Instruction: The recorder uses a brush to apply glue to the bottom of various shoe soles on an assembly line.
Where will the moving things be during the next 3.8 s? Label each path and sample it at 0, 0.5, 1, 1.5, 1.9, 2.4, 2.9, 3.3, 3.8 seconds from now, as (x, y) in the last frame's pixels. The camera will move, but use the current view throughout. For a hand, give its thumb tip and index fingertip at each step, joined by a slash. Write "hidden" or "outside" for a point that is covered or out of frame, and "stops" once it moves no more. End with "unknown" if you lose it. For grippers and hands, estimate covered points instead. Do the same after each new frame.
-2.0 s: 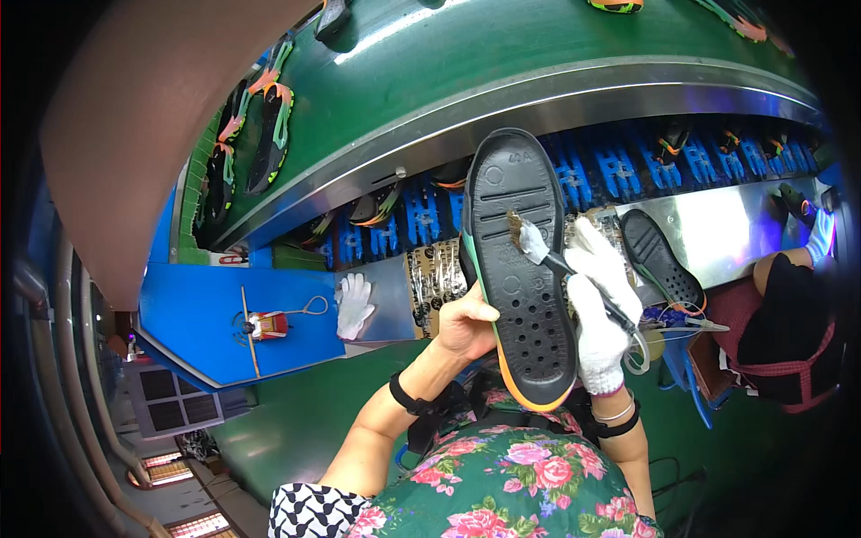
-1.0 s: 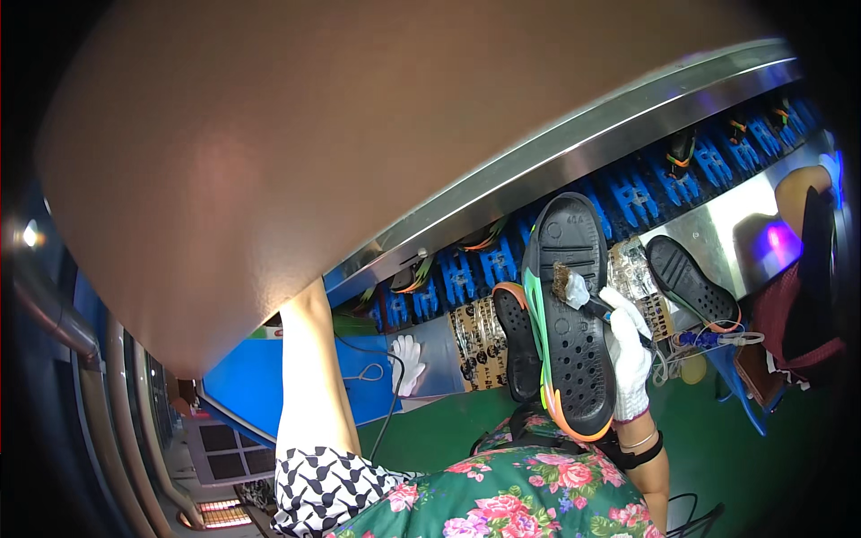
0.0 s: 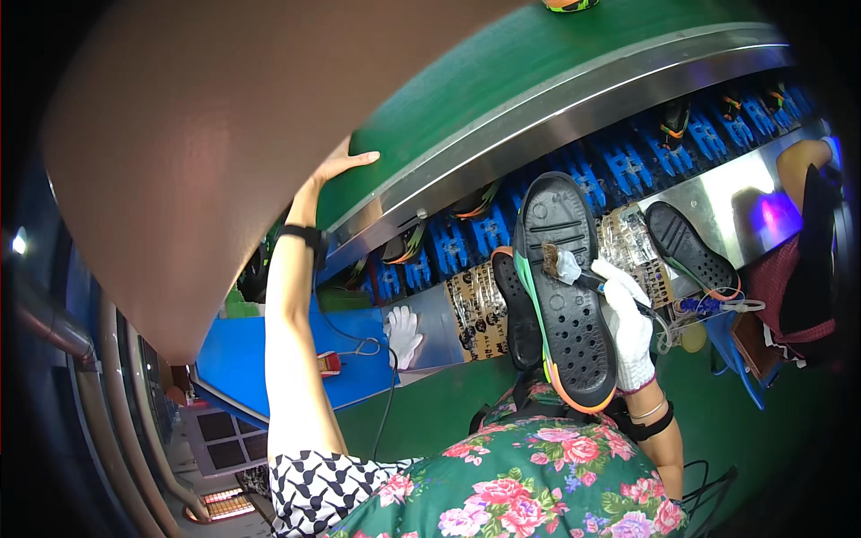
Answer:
black shoe sole with green and orange trim: (566, 292) (571, 294) (572, 297) (579, 295) (550, 287) (538, 284) (537, 280) (549, 279) (545, 277)
glue brush with feed tube: (587, 278) (593, 281) (591, 280) (603, 282) (570, 282) (542, 289) (543, 271) (538, 237) (503, 302)
left hand: (377, 160)/(348, 116) (355, 186)/(343, 142) (388, 169)/(371, 127) (372, 181)/(362, 163) (506, 297)/(548, 289) (488, 279)/(546, 258) (468, 288)/(527, 251) (491, 295)/(559, 263) (499, 299)/(568, 274)
right hand: (612, 287)/(596, 267) (617, 290)/(603, 268) (614, 286)/(599, 266) (626, 289)/(612, 267) (592, 292)/(578, 266) (558, 313)/(555, 294) (562, 297)/(561, 284) (563, 282)/(550, 271) (546, 315)/(532, 300)

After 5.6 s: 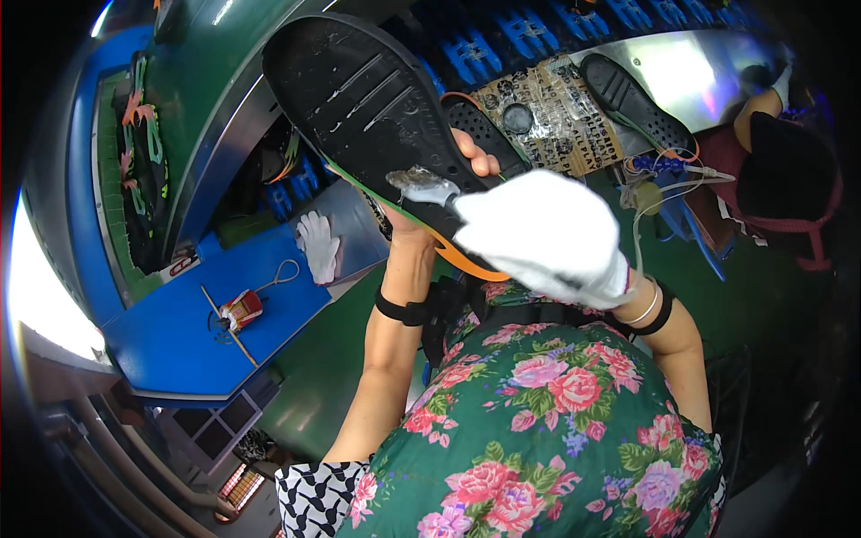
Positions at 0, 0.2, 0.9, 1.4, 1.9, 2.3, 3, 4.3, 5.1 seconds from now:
black shoe sole with green and orange trim: (386, 141) (376, 139) (359, 134) (344, 127) (321, 127) (311, 126) (323, 118) (327, 136) (337, 125)
glue brush with feed tube: (456, 203) (452, 235) (468, 229) (470, 231) (476, 225) (479, 231) (467, 240) (476, 260) (488, 257)
left hand: (338, 175)/(454, 139) (347, 165)/(444, 133) (294, 192)/(424, 121) (286, 194)/(410, 115) (267, 196)/(397, 101) (265, 177)/(387, 100) (270, 202)/(404, 96) (356, 143)/(413, 121) (351, 140)/(428, 119)
right hand: (487, 255)/(465, 236) (487, 261)/(467, 241) (495, 257)/(488, 240) (502, 254)/(495, 238) (506, 257)/(502, 241) (507, 262)/(499, 245) (502, 289)/(472, 282) (511, 304)/(488, 297) (512, 286)/(507, 273)

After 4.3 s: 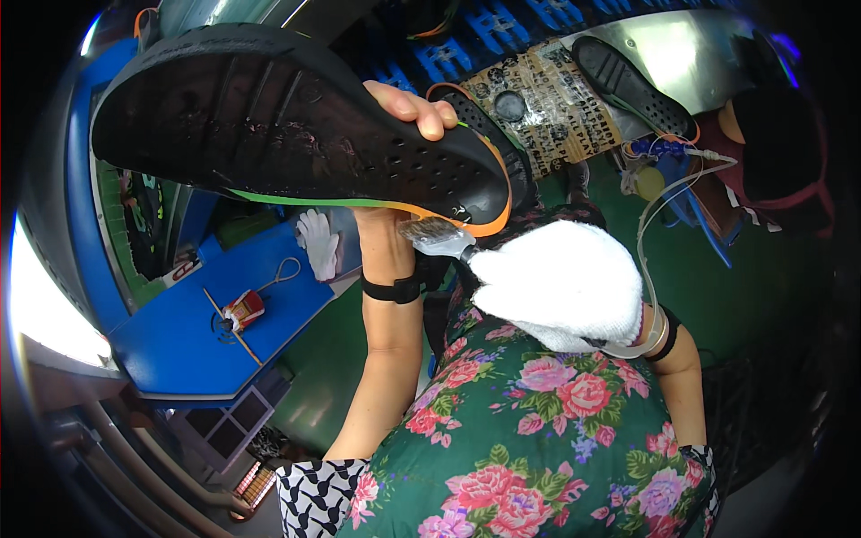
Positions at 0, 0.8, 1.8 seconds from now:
black shoe sole with green and orange trim: (307, 132) (318, 120) (467, 97)
left hand: (337, 137)/(395, 110) (333, 135)/(412, 108) (364, 67)/(485, 64)
right hand: (508, 299)/(482, 292) (509, 280)/(503, 267) (509, 277)/(482, 270)

